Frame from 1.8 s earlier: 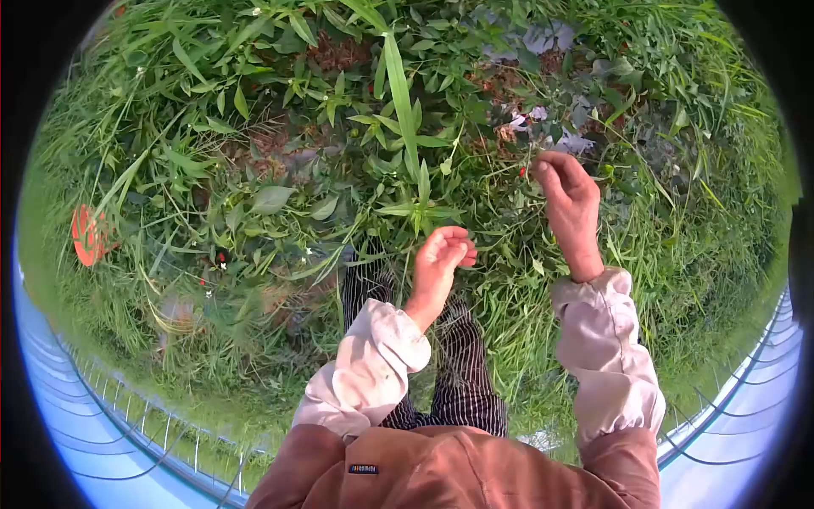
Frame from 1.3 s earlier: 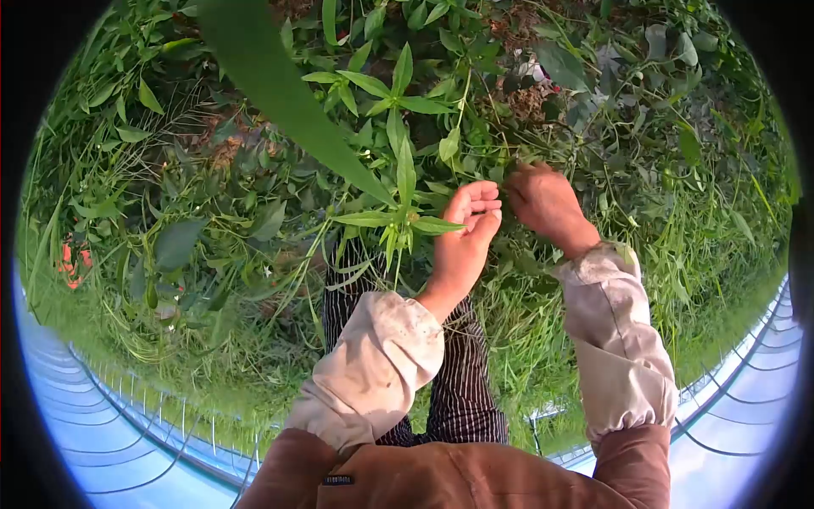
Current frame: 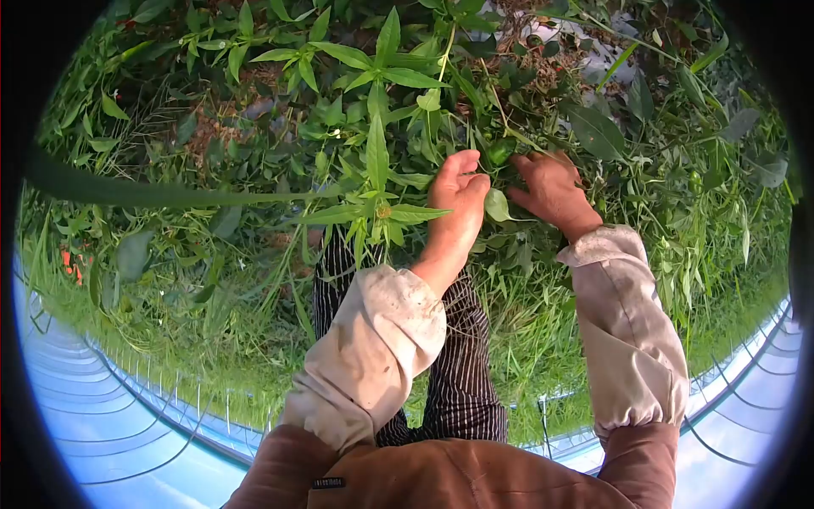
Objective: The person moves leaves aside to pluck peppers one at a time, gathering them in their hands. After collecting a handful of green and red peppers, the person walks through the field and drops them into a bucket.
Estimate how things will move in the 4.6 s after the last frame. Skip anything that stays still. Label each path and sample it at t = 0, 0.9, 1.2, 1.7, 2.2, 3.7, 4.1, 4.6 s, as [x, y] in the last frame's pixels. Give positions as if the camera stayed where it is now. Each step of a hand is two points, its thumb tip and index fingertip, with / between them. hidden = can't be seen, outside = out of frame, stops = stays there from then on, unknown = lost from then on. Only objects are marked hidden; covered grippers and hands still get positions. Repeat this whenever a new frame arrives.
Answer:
small dark green pepper: [497, 154] [501, 201] [498, 184] [489, 195] [479, 207] hidden hidden [491, 177]
plump light green pepper: hidden hidden [528, 165] [528, 165] [528, 165] hidden [501, 162] [503, 171]
left hand: [488, 178]/[481, 157] [506, 216]/[493, 197] [452, 145]/[452, 146] [504, 198]/[484, 183] [472, 210]/[478, 197] [544, 164]/[533, 166] [527, 172]/[524, 156] [516, 181]/[503, 168]
right hand: [517, 191]/[521, 162] [527, 191]/[526, 180] [540, 195]/[533, 182] [536, 195]/[531, 179] [537, 193]/[533, 183] [547, 208]/[545, 198] [543, 201]/[543, 193] [533, 202]/[537, 191]

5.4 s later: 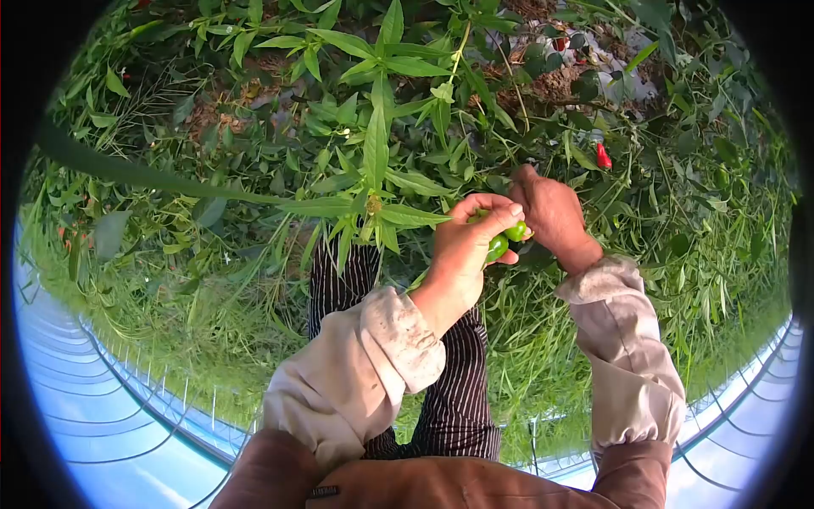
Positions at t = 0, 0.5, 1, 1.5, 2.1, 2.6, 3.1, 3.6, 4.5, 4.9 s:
small dark green pepper: [496, 248] [481, 247] [503, 251] [501, 236] [510, 228] [507, 229] [516, 243] [492, 225] hidden hidden
plump light green pepper: [515, 230] [503, 229] [526, 233] [526, 218] [526, 212] [528, 215] [543, 230] [516, 209] [534, 236] [536, 220]
tapered green pepper: hidden hidden hidden [512, 102] [524, 181] [519, 179] [561, 210] [532, 205] hidden hidden
wrinkled green pepper: hidden hidden hidden hidden [515, 104] [547, 134] [572, 140] [548, 182] [548, 205] [543, 182]
left hand: [514, 208]/[509, 209] [497, 210]/[493, 209] [521, 215]/[515, 212] [521, 190]/[515, 195] [529, 188]/[518, 174] [526, 188]/[524, 173] [549, 200]/[557, 194] [525, 190]/[528, 165] [545, 214]/[538, 196] [539, 192]/[534, 178]
right hand: [515, 196]/[525, 191] [505, 119]/[516, 120] [505, 134]/[512, 132] [528, 120]/[528, 121] [534, 182]/[530, 168] [570, 160]/[562, 160] [583, 174]/[574, 173] [559, 216]/[557, 207] [562, 197]/[552, 197] [554, 190]/[552, 197]

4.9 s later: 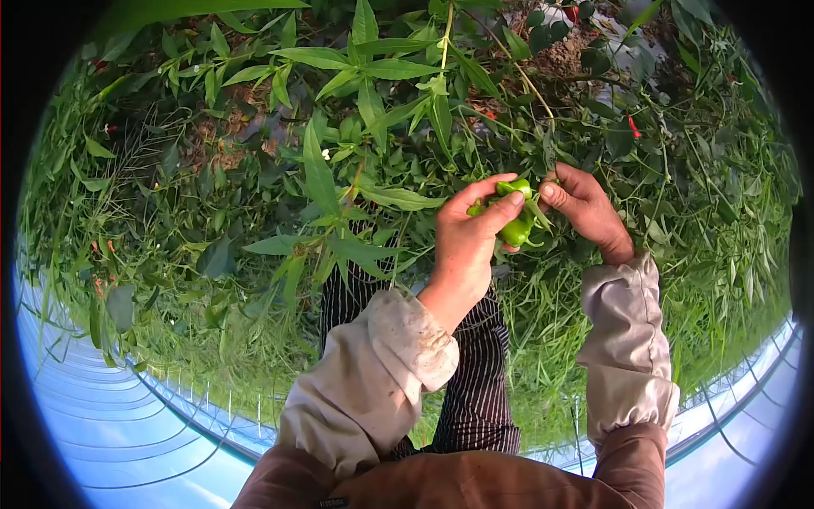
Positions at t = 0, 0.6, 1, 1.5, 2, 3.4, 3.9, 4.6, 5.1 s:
small dark green pepper: hidden [535, 260] [533, 261] [525, 246] [518, 235] hidden [429, 181] [402, 158] [398, 125]
plump light green pepper: [515, 230] [493, 267] [491, 268] [511, 260] [501, 243] [435, 201] [380, 201] [354, 186] [341, 163]
tapered green pepper: hidden [540, 226] [537, 228] hidden hidden hidden [412, 142] [383, 119] [373, 90]
wrinkled green pepper: [515, 190] [486, 215] [468, 208] hidden hidden hidden [361, 151] [324, 134] [294, 96]
left hand: [517, 198]/[513, 181] [507, 234]/[541, 197] [521, 225]/[547, 204] [536, 223]/[534, 205] [520, 198]/[521, 195] [430, 134]/[452, 130] [352, 140]/[414, 124] [310, 124]/[368, 97] [306, 101]/[375, 76]
right hand: [541, 188]/[543, 193] [508, 199]/[502, 168] [495, 169]/[498, 142] [537, 148]/[535, 137] [524, 134]/[530, 130] [458, 143]/[460, 122] outside outside outside

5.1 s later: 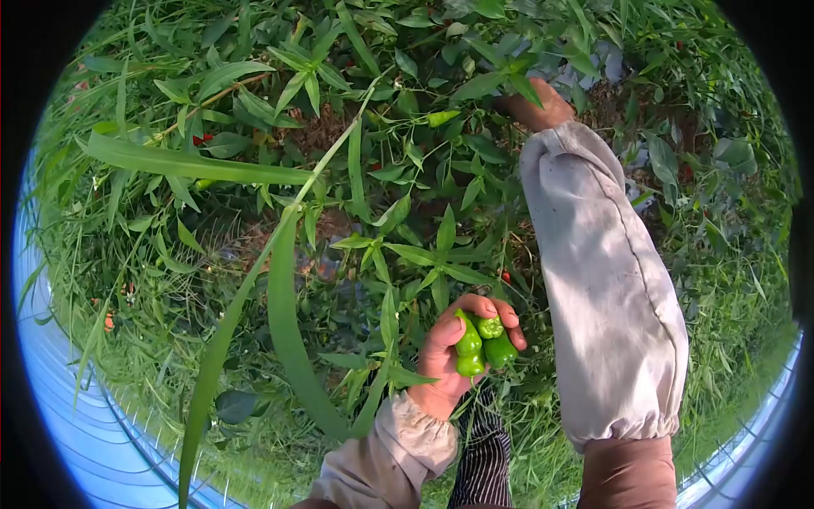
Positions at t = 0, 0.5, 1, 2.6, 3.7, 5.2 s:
small dark green pepper: [500, 349] [510, 335] [516, 327] [540, 352] [509, 291] hidden
plump light green pepper: [469, 363] [479, 349] [486, 343] [505, 361] [480, 314] [458, 259]
tapered green pepper: [488, 326] [498, 310] [503, 303] hidden hidden hidden
wrinkled green pepper: [467, 338] [481, 324] [486, 320] [518, 340] [486, 286] [469, 235]
long green pepper: hidden [552, 136] [544, 169] [536, 319] [496, 258] [479, 202]
stubby green pepper: hidden hidden hidden hidden [511, 228] [497, 246]
left hand: [451, 323]/[487, 312] [466, 305]/[498, 290] [467, 300]/[499, 289] [509, 314]/[528, 305] [475, 261]/[483, 239] [446, 210]/[485, 205]
right hand: [509, 94]/[522, 84] [539, 139]/[542, 133] [532, 168]/[542, 158] [559, 191]/[559, 191] [541, 220]/[540, 212] [548, 243]/[571, 219]

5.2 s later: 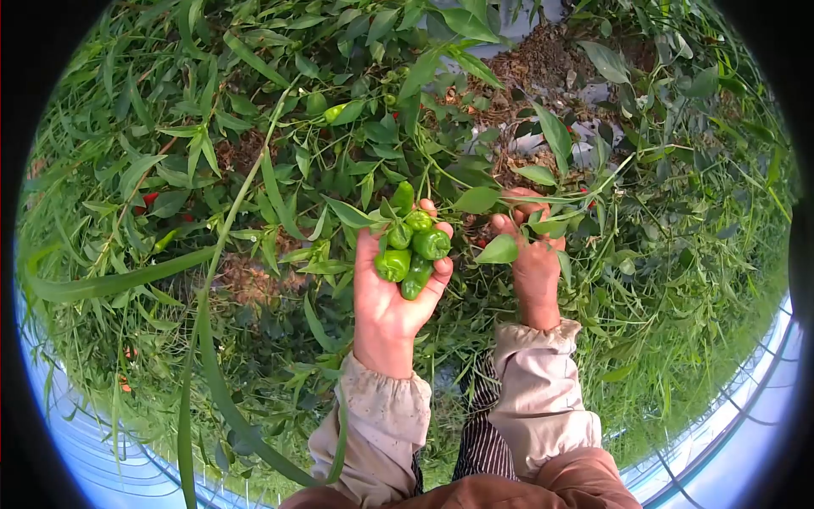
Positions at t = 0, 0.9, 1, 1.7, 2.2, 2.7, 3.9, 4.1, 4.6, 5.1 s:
plump light green pepper: [393, 265] [433, 282] [406, 281] [382, 287] [393, 285] [417, 295] [468, 356] [473, 357] [458, 353] [431, 353]
wrinkled green pepper: [399, 237] [447, 258] [417, 254] [392, 259] [402, 257] hidden hidden hidden hidden hidden
long green pepper: [402, 200] [465, 225] [430, 217] [402, 222] [412, 222] [426, 229] [475, 293] [488, 294] [458, 284] [432, 280]
stubby green pepper: [431, 242] [473, 275] [445, 269] [422, 272] [431, 270] [448, 269] hidden hidden hidden [470, 361]
red pepper: hidden hidden hidden hidden hidden [577, 181] [509, 311] [511, 312] [490, 294] [468, 284]
slender green pepper: hidden hidden hidden hidden hidden [585, 226] [492, 355] [510, 351] [494, 354] [473, 332]
left hand: [370, 217]/[409, 202] [432, 230]/[457, 229] [399, 222]/[429, 221] [369, 230]/[397, 225] [381, 231]/[409, 224] [400, 239]/[422, 226] [468, 312]/[507, 266] [474, 308]/[513, 266] [466, 310]/[496, 256] [442, 305]/[476, 257]
right hand: [497, 218]/[518, 186] [486, 286]/[498, 265] [493, 305]/[499, 306] [563, 159]/[563, 159] [548, 94]/[552, 90] [595, 181]/[577, 178] [510, 336]/[493, 280] [534, 311]/[513, 255] [497, 316]/[497, 204] unknown

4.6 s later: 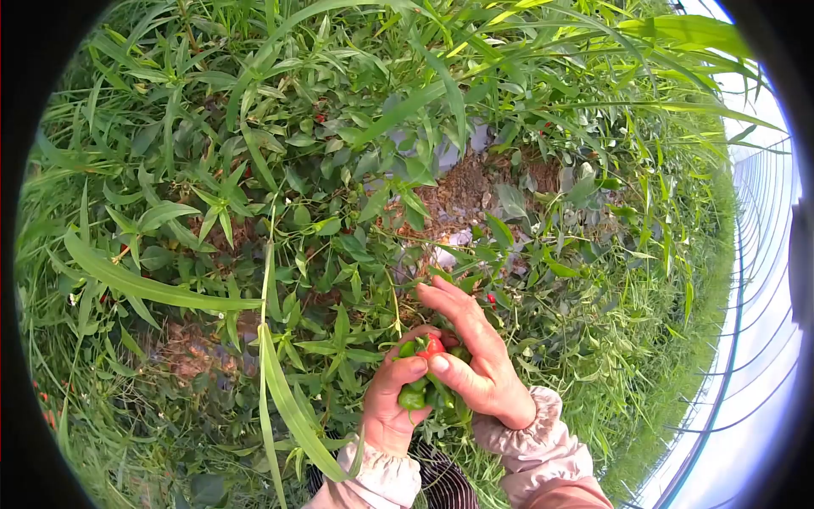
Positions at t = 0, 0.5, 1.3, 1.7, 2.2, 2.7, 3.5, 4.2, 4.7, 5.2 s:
plump light green pepper: [412, 397] [396, 393] [404, 392] [411, 388] [415, 381] [422, 382] [427, 380] [408, 368] [402, 378] [393, 395]
long green pepper: [408, 349] [394, 342] [402, 343] [409, 341] [413, 334] [421, 336] [425, 336] [404, 323] [399, 333] [388, 349]
stubby green pepper: hidden [424, 394] [430, 393] [436, 389] [440, 382] [447, 383] [451, 379] [432, 366] [425, 377] [416, 394]
red pepper: [432, 349] [418, 343] [427, 346] [435, 342] [438, 334] [446, 338] [451, 335] [429, 322] [424, 332] [412, 348]
slender green pepper: [440, 388] [424, 374] [433, 376] [442, 371] [446, 364] [453, 366] [459, 363] [439, 350] [433, 360] [423, 378]
slim dark green pepper: hidden hidden [549, 186] [568, 186] [589, 187] [608, 188] [596, 294] [553, 200] [529, 161] hidden
left hand: [417, 363]/[432, 330] [402, 356]/[422, 327] [410, 355]/[432, 329] [419, 351]/[438, 325] [424, 342]/[444, 318] [432, 345]/[451, 321] [438, 342]/[455, 321] [415, 330]/[433, 307] [408, 341]/[430, 318] [396, 361]/[420, 330]
right hand: [441, 353]/[435, 292] [559, 88]/[557, 92] [546, 147]/[538, 150] [520, 123]/[525, 132] [590, 185]/[580, 189] [609, 179]/[596, 175] [604, 253]/[590, 258] [491, 132]/[490, 134] [527, 142]/[522, 148] [387, 173]/[386, 161]

